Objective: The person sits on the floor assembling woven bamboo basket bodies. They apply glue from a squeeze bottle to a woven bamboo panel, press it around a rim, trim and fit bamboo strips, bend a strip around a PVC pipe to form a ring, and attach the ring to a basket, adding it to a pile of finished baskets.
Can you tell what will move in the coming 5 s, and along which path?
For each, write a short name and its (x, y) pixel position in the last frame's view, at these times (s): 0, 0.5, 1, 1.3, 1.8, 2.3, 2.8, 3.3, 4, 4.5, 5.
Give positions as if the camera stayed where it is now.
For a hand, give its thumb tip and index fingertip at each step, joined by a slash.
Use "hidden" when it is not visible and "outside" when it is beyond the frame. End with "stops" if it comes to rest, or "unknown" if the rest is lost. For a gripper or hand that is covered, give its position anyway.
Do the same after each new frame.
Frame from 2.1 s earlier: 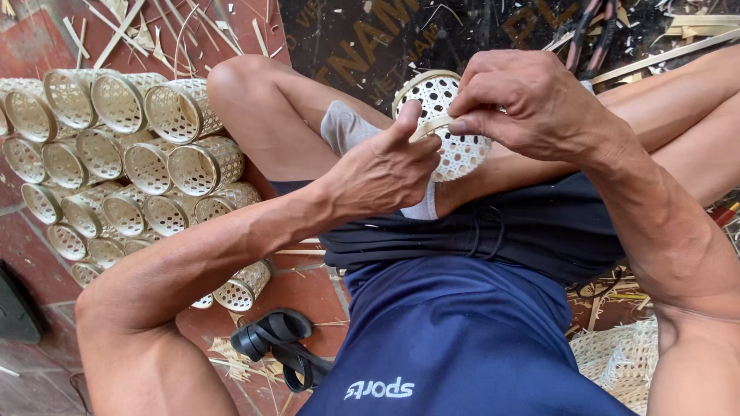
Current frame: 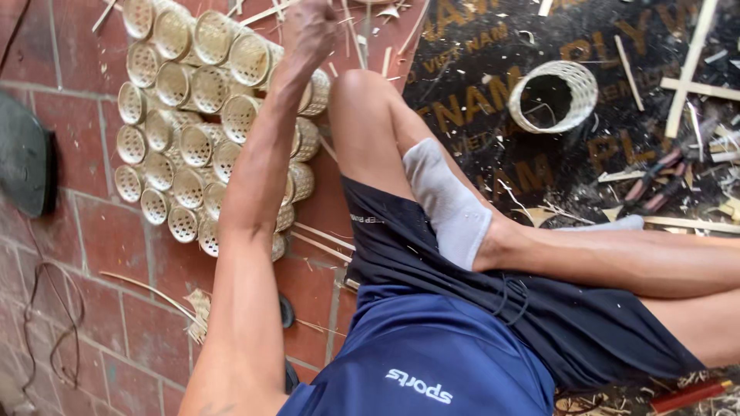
gray PVC pipe: hidden outside (682, 55) outside (629, 253) (611, 229) (640, 245) (633, 275) (611, 288) (483, 240) (481, 231)
thin bamboo strip: hidden outside outside outside outside outside outside (636, 397) (545, 348) outside hidden
left hand: (337, 2)/(343, 5) (719, 109)/(728, 98) outside (690, 266)/(710, 243) (607, 237)/(614, 265) (584, 230)/(591, 259) (598, 241)/(604, 263) (591, 267)/(602, 299) (535, 299)/(570, 334) (478, 217)/(502, 251) (470, 211)/(495, 244)

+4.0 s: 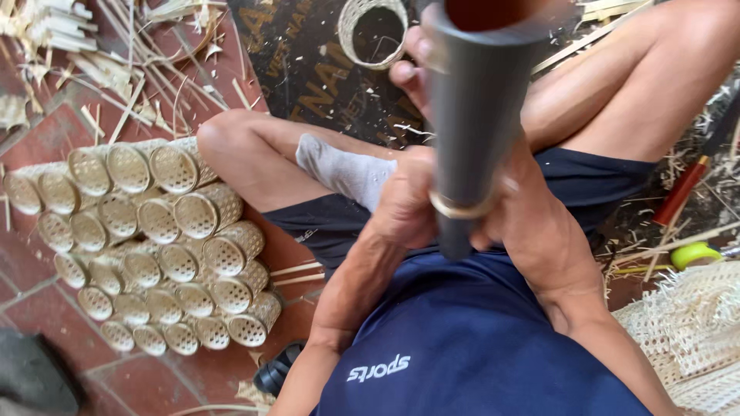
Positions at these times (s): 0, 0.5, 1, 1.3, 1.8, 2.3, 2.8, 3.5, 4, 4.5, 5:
gray PVC pipe: (472, 121) (428, 170) (427, 163) (430, 161) (435, 161) (537, 107) (527, 76) (515, 167) (452, 58) (504, 102) (508, 70)
thin bamboo strip: (460, 209) outside hidden hidden hidden hidden hidden hidden hidden hidden hidden
thin bamboo strip: hidden hidden hidden outside outside outside (615, 189) (432, 145) (458, 152) (495, 173) (466, 119)
left hand: (414, 175)/(484, 184) (385, 149)/(430, 162) (374, 149)/(419, 160) (377, 148)/(422, 160) (385, 147)/(431, 160) (500, 143)/(509, 122) (492, 116)/(519, 138) (454, 203)/(489, 240) (458, 101)/(435, 39) (441, 159)/(486, 169) (478, 154)/(485, 100)
right hand: (495, 45)/(476, 67) (521, 30)/(530, 49) unknown

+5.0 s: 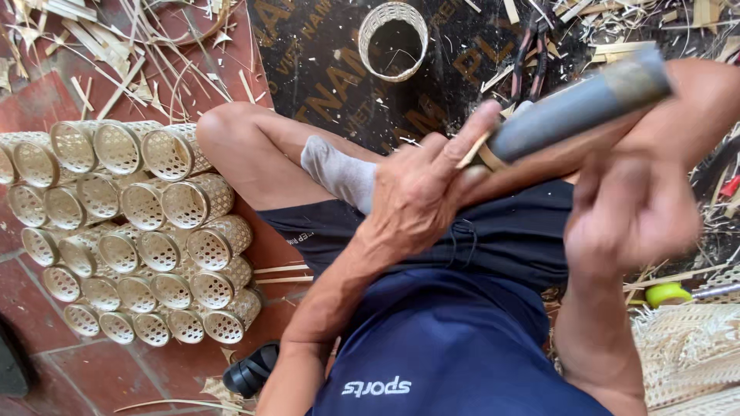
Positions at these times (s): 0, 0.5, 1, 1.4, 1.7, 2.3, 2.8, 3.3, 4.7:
gray PVC pipe: (543, 124) (573, 158) (495, 165) (444, 78) (361, 74) (229, 67) stops
thin bamboo strip: (483, 154) (515, 186) (474, 181) (426, 149) (532, 130) (530, 138) (457, 172) (443, 190) (366, 35)
left hand: (491, 190)/(505, 138) (490, 202)/(500, 168) (461, 165)/(489, 198) (393, 119)/(411, 130) unknown
right hand: (581, 140)/(557, 157) (542, 201)/(558, 175) (484, 171)/(488, 128) (440, 164)/(447, 138) (546, 136)/(536, 127) (530, 144)/(508, 146) (534, 138)/(538, 103) (544, 141)/(521, 141) (433, 86)/(423, 68)

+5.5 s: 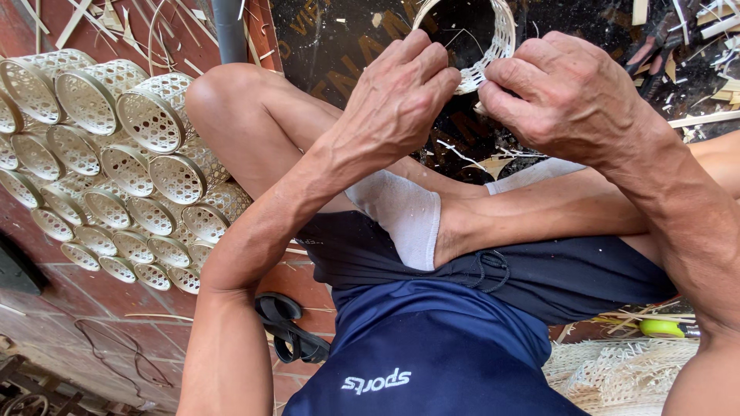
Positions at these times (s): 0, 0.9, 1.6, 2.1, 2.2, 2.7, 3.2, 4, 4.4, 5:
woven bamboo basket body: (466, 42) (472, 30) (475, 45) (449, 151) (447, 189) (447, 268) (430, 233) (421, 183) (430, 225) (419, 238)
thin bamboo strip: (428, 9) outside (479, 26) (460, 140) (462, 187) hidden hidden hidden hidden hidden
left hand: (442, 96)/(447, 85) (445, 100)/(440, 91) (440, 126)/(442, 110) (407, 249)/(421, 217) (404, 290)/(411, 259) (407, 356)/(412, 335) (411, 296)/(426, 267) (422, 164)/(431, 145) (414, 272)/(417, 257) (386, 293)/(399, 274)
right hand: (502, 103)/(493, 85) (477, 88)/(477, 77) (497, 111)/(509, 106) (503, 221)/(485, 203) (498, 260)/(479, 239) (490, 319)/(480, 303) (472, 268)/(457, 259) (456, 156)/(443, 145) (463, 263)/(442, 247) (454, 280)/(449, 274)

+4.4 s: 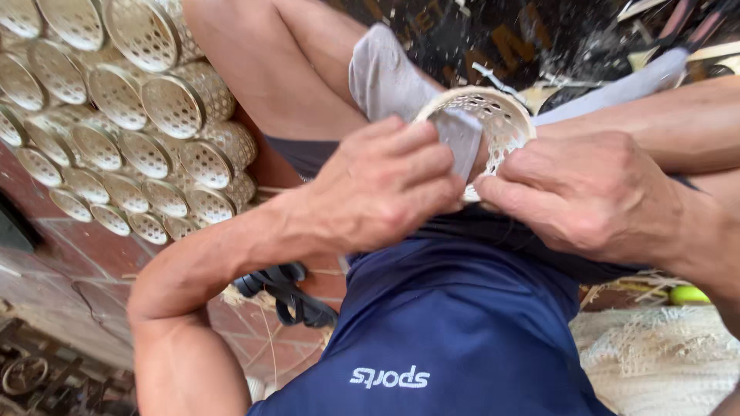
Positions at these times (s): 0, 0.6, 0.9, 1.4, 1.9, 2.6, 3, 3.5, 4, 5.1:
woven bamboo basket body: (476, 141) (461, 167) (464, 172) (468, 181) (486, 163) (475, 149) (467, 156) (435, 159) (447, 209) (421, 129)
left hand: (448, 205)/(456, 184) (410, 236)/(428, 211) (417, 233)/(431, 215) (427, 245)/(443, 228) (430, 196)/(442, 163) (470, 234)/(467, 225) (446, 123)/(450, 86) (416, 166)/(400, 130) (426, 267)/(413, 245) (397, 194)/(369, 153)
right hand: (507, 197)/(483, 175) (493, 219)/(487, 213) (490, 224)/(485, 211) (483, 242)/(483, 224) (485, 228)/(490, 215) (548, 168)/(555, 157) (494, 111)/(532, 128) (447, 129)/(464, 116) (507, 255)/(507, 236) (461, 172)/(492, 147)

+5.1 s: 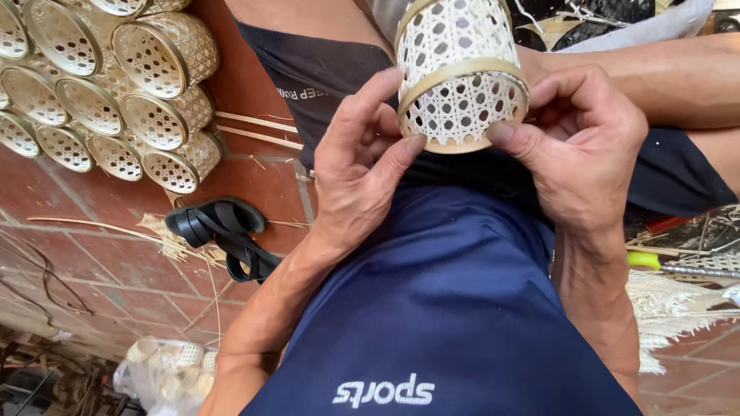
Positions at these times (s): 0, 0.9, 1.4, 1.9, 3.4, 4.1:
woven bamboo basket body: (460, 72) (470, 41) (433, 16) outside (465, 111) (468, 175)
left hand: (421, 144)/(397, 92) (433, 92)/(408, 26) (380, 32)/outside outside (440, 47)/(440, 29) (448, 212)/(456, 179)
right hand: (496, 126)/(531, 102) (488, 82)/(536, 50) (486, 22)/outside outside (502, 48)/(525, 31) (499, 225)/(506, 189)

